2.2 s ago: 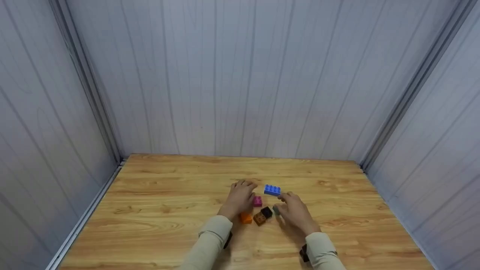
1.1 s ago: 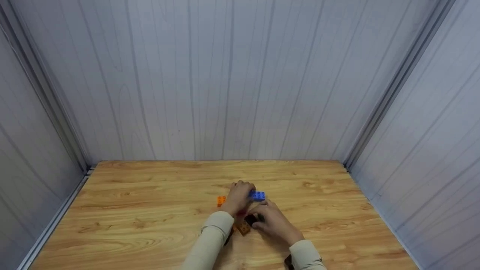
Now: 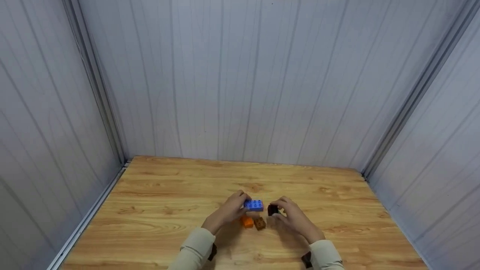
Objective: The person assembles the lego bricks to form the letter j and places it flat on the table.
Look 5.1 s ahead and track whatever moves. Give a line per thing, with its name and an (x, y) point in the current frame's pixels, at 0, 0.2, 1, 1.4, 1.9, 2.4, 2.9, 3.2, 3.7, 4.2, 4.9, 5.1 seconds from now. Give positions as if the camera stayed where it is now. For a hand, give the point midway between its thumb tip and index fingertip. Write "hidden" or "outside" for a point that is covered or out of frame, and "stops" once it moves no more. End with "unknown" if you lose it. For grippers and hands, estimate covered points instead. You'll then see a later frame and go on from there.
long blue lego brick: (253, 205) (253, 216) (254, 232) stops
black square lego brick: (273, 210) (271, 211) (267, 228) stops
orange square lego brick: hidden hidden (241, 212) (241, 212) (241, 212) (241, 212) (241, 212) (242, 212) (240, 212) (238, 213) (245, 229) (246, 229)
left hand: (248, 203) (248, 214) (251, 231) (252, 233) (253, 233) (252, 233) (241, 208) (240, 211) (239, 214) (238, 214) (245, 229) (246, 229)
right hand: (268, 209) (267, 209) (263, 228) stops

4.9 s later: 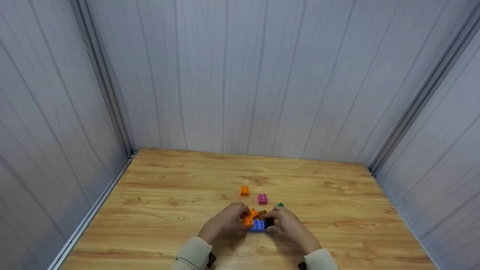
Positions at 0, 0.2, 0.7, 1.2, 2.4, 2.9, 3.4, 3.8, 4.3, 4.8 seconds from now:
black square lego brick: (269, 222) (269, 222) (269, 222) (269, 223) (258, 230) stops
left hand: (249, 221) (250, 222) (250, 223) (250, 226) (258, 227) (254, 227) stops
right hand: (263, 223) (263, 223) (264, 223) (263, 222) (261, 210) (260, 212) (259, 210) (257, 216) (255, 219) (254, 219)

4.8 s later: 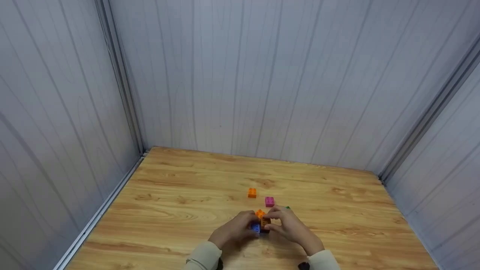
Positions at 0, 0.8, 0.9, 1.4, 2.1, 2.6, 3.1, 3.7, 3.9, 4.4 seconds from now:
right hand: (261, 221) (260, 221) (260, 222) (263, 208) (257, 209) (261, 208) (264, 206) (265, 213) stops

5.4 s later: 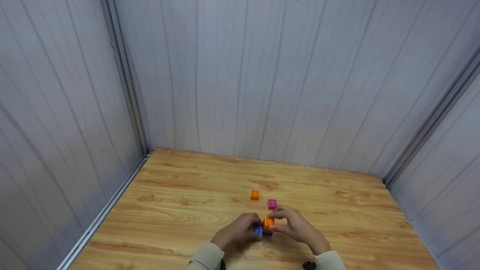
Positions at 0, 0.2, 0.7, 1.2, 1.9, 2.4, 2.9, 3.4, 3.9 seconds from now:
right hand: (265, 221) (265, 221) (266, 213) (273, 203) (272, 200) (271, 200) (270, 202) stops

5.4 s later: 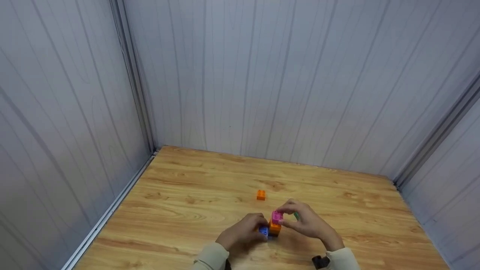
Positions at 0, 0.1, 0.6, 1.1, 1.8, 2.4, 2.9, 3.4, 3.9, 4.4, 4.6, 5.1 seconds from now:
orange square lego brick: (261, 195) (261, 195) (261, 195) (261, 195) (261, 195) (261, 195) (261, 195) (261, 195) (261, 194) (265, 196) (269, 197) (275, 200)
right hand: (274, 216) (273, 217) (273, 219) (273, 219) (274, 218) (271, 203) (268, 195) (262, 189) (258, 190) (264, 192) (266, 193) (272, 197)

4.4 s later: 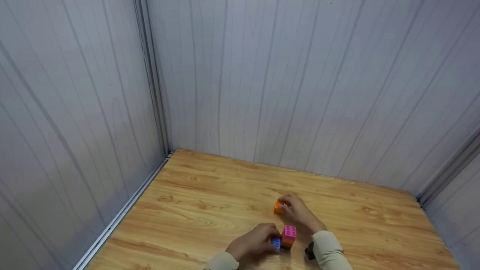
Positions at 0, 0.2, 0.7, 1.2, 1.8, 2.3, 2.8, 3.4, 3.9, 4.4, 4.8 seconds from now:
orange square lego brick: (278, 206) (283, 207) (288, 212) (292, 215) (293, 224) stops
right hand: (276, 202) (279, 203) (285, 208) (288, 210) (288, 218) (288, 223) stops

